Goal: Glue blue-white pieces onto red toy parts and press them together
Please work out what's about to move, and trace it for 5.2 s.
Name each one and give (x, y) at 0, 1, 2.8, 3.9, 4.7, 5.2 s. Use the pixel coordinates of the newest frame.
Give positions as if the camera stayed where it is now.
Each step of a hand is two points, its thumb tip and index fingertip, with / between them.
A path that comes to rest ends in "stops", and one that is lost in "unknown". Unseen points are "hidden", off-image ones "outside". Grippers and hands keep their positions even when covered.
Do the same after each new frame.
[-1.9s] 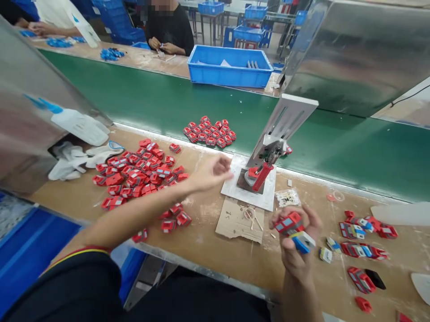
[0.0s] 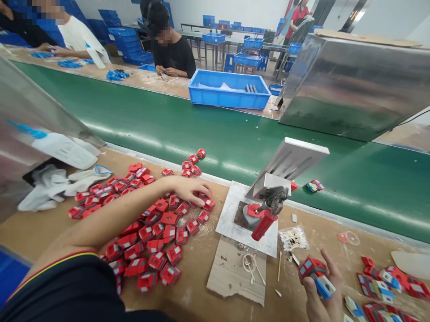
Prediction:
red toy body part: (312, 269) (297, 283) (247, 314) (236, 299) (224, 262) (235, 304)
blue-white toy piece: (325, 286) (320, 299) (276, 317) (251, 302) (232, 278) outside
bunch of red toy parts: (195, 199) (197, 217) stops
left hand: (203, 203)/(208, 198) (214, 210)/(223, 186) outside/(257, 301) outside/(245, 268) (224, 285)/(234, 249) outside/(239, 301)
right hand: (303, 271)/(319, 252) (320, 311)/(297, 247) outside/(259, 279) outside/(258, 260) unknown

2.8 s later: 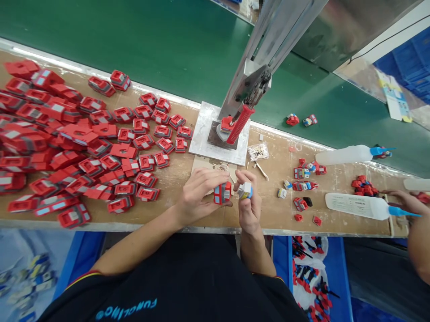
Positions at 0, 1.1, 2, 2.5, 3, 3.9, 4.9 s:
red toy body part: (222, 193) (212, 186) (199, 167) (212, 189) (223, 198) (200, 114) (202, 138)
blue-white toy piece: (245, 191) (225, 188) (208, 177) (213, 203) (223, 211) (194, 125) (205, 149)
assembled red and blue-white toy: (227, 124) (227, 124) (227, 124) (227, 124) (227, 124) (227, 124) (220, 144)
press lever with red handle: (240, 124) (240, 124) (240, 124) (240, 124) (240, 124) (240, 123) outside
left hand: (235, 203)/(231, 182) (223, 201)/(221, 164) (200, 181)/(208, 158) (215, 218)/(216, 184) (223, 229)/(228, 190) (208, 93)/(198, 103) (220, 144)/(212, 149)
right hand: (246, 202)/(232, 173) (263, 201)/(231, 167) outside/(187, 265) (239, 249)/(215, 223) (218, 227)/(227, 190) (225, 155)/(222, 138) (231, 169)/(254, 126)

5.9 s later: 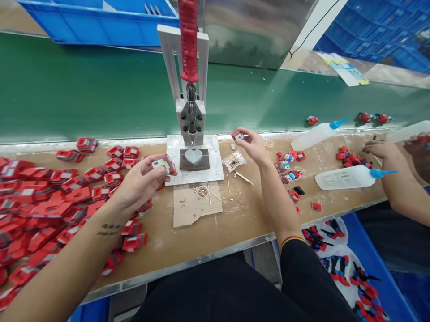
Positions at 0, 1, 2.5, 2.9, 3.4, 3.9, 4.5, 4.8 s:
red toy body part: (168, 165) (182, 146) (191, 152) (192, 151) (192, 152) (191, 153) stops
assembled red and blue-white toy: (239, 136) (267, 138) stops
press lever with red handle: (189, 38) (184, 15) (194, 161) (193, 159) (186, 162) (190, 151) stops
left hand: (168, 167)/(167, 160) (187, 155)/(188, 141) (200, 158)/(200, 145) (199, 157)/(200, 144) (200, 157)/(200, 145) (198, 159)/(200, 148) (142, 172)/(155, 165) (153, 169)/(164, 166)
right hand: (233, 140)/(234, 130) outside (196, 172)/(204, 153) (190, 172)/(209, 155) (182, 174)/(198, 158) (187, 166)/(191, 165) (220, 204)/(221, 196) (210, 199)/(208, 199)

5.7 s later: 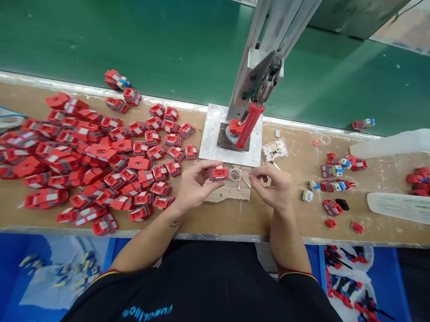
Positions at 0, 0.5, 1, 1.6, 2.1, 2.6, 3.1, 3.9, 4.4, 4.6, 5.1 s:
red toy body part: (218, 174) (230, 187) (230, 188) (226, 183) (223, 175) (224, 179) (224, 178) (222, 177) (218, 170) (222, 170) (222, 179)
blue-white toy piece: (307, 196) (307, 196) (307, 196) (307, 196) (307, 196) (307, 196) (307, 196) (307, 196) (307, 196) (307, 195) (291, 177)
thin wooden glue stick: (246, 176) (246, 186) (241, 185) (249, 181) (236, 177) (237, 185) (236, 185) (242, 175) (247, 179) stops
left hand: (225, 182)/(221, 165) (236, 195)/(232, 181) (235, 197)/(232, 182) (231, 190)/(228, 179) (225, 182)/(223, 172) (226, 184)/(227, 177) (226, 184)/(228, 177) (224, 182)/(224, 174) (214, 178)/(208, 160) (217, 177)/(209, 161) (225, 188)/(221, 171)
right hand: (249, 174)/(249, 180) (251, 186)/(256, 188) (246, 185)/(249, 189) (257, 181)/(260, 186) (240, 177)/(238, 182) (241, 186)/(245, 191) (240, 186)/(244, 189) (246, 177)/(246, 182) (324, 182)/(321, 180) (309, 193)/(307, 188) (280, 187)/(292, 169)

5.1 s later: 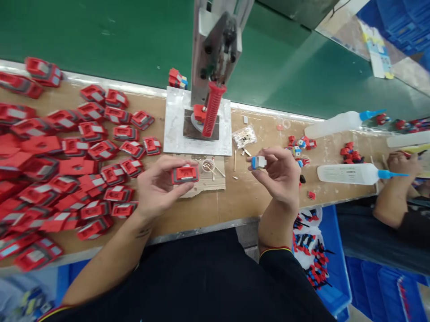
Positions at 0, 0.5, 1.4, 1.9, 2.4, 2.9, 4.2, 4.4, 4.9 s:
red toy body part: (200, 113) (200, 113) (200, 113) (200, 113) (200, 113) (200, 113) (184, 123) (168, 133) (213, 159)
blue-white toy piece: hidden hidden hidden hidden hidden hidden hidden (180, 144) (212, 168)
red toy body part: (185, 174) (187, 176) (194, 176) (193, 182) (194, 190) (193, 196) (174, 137) (134, 148) (181, 179)
blue-white toy piece: (258, 163) (219, 174) (205, 182) (198, 197) (195, 205) (194, 214) (166, 151) (107, 156) (158, 188)
left hand: (195, 182)/(188, 164) (197, 184)/(190, 166) (199, 190)/(200, 167) (203, 206)/(196, 174) (201, 219)/(196, 179) (209, 228)/(197, 188) (172, 164)/(178, 141) (88, 171)/(149, 145) (153, 221)/(189, 178)
right hand: (250, 173)/(259, 154) (218, 181)/(216, 164) (197, 194)/(200, 176) (199, 211)/(207, 186) (202, 217)/(194, 177) (201, 229)/(195, 186) unknown

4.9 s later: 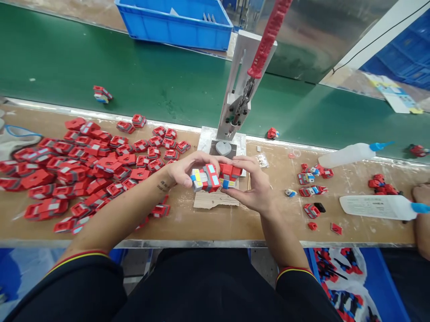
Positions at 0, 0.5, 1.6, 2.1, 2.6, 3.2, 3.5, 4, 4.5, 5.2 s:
red toy body part: (230, 171) (257, 165) (272, 142) (252, 129) (252, 121) stops
blue-white toy piece: (229, 182) (250, 174) (274, 147) (257, 124) (257, 118) stops
red toy body part: (210, 177) (211, 143) (209, 135) (215, 137) (224, 139) stops
blue-white toy piece: (198, 179) (205, 154) (208, 146) hidden hidden hidden hidden hidden hidden hidden
press lever with red handle: (269, 38) (269, 38) (269, 38) (269, 38) (269, 38) (259, 118) (243, 146) (237, 149) (233, 143) (230, 142)
left hand: (196, 192)/(214, 181) (206, 161)/(206, 139) (215, 151)/(209, 132) (218, 149)/(217, 135) (224, 151)/(226, 138) (226, 151)/(228, 139) (226, 151)/(228, 139) (226, 151)/(229, 140) (226, 151)/(229, 141) (168, 124)/(167, 112)
right hand: (221, 188)/(228, 164) (242, 173)/(254, 150) (265, 148)/(267, 136) (258, 130)/(252, 121) (317, 44)/(304, 15) (243, 131)/(275, 63) (236, 160)/(244, 143) (225, 157)/(246, 153) (219, 152)/(234, 153) (262, 162)/(259, 164)

